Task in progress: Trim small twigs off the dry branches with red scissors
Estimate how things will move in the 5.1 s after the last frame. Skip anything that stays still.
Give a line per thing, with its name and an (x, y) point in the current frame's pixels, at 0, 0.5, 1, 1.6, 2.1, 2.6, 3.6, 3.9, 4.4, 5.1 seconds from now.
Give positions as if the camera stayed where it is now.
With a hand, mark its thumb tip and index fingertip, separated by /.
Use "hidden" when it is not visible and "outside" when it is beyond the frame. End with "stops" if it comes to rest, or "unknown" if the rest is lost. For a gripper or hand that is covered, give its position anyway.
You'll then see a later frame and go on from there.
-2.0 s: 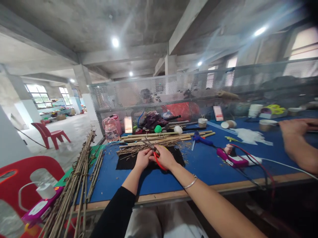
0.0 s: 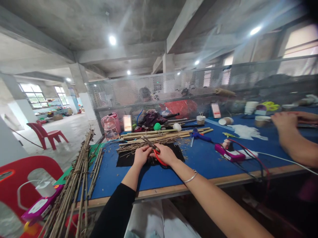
left hand: (152, 148)/(154, 148) (152, 148)/(154, 152) (154, 150)/(155, 152) (154, 151)/(156, 153) (154, 150)/(156, 151) (153, 149)/(155, 152) (153, 149)/(154, 153) (155, 150)/(153, 155) (154, 150)/(153, 155) (154, 149)/(155, 152)

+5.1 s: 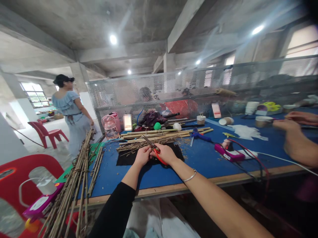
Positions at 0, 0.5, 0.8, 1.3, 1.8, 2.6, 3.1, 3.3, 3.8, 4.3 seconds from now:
red-handled scissors: (155, 150) (155, 151) (155, 151) (155, 150) (154, 151) (154, 151) (155, 150) (155, 149) (160, 143) (159, 144)
left hand: (153, 148)/(155, 151) (153, 149)/(154, 152) (152, 149)/(154, 152) (152, 148)/(154, 151) (152, 147)/(154, 150) (152, 148)/(155, 150) (149, 146)/(152, 148) (146, 147)/(147, 151) (149, 152)/(147, 153) unknown
right hand: (152, 153)/(153, 148) (150, 155)/(154, 144) (151, 155)/(154, 143) (151, 155)/(153, 146) (150, 156)/(153, 145) (150, 156)/(152, 145) (151, 154)/(153, 147) (152, 153)/(154, 145) (157, 146)/(159, 140) (156, 148)/(157, 140)

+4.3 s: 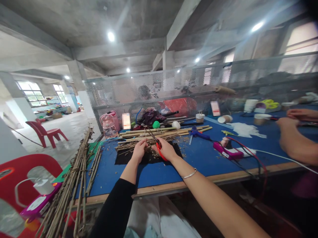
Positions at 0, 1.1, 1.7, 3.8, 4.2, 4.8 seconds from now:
red-handled scissors: (157, 143) (159, 144) (154, 149) stops
right hand: (154, 147)/(156, 139) (155, 146)/(156, 139) (151, 154)/(151, 145) (151, 154)/(152, 146) (152, 153)/(154, 143) (150, 154)/(152, 143)

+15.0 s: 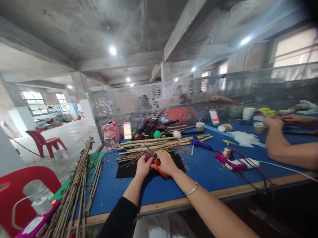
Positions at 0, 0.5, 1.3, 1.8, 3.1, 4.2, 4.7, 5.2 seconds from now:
right hand: (152, 165)/(154, 153) (152, 165)/(154, 153) (153, 166)/(155, 160) (152, 167)/(154, 156) (153, 166)/(154, 157) (153, 165)/(154, 160) (153, 166)/(154, 159) (152, 167)/(154, 156)

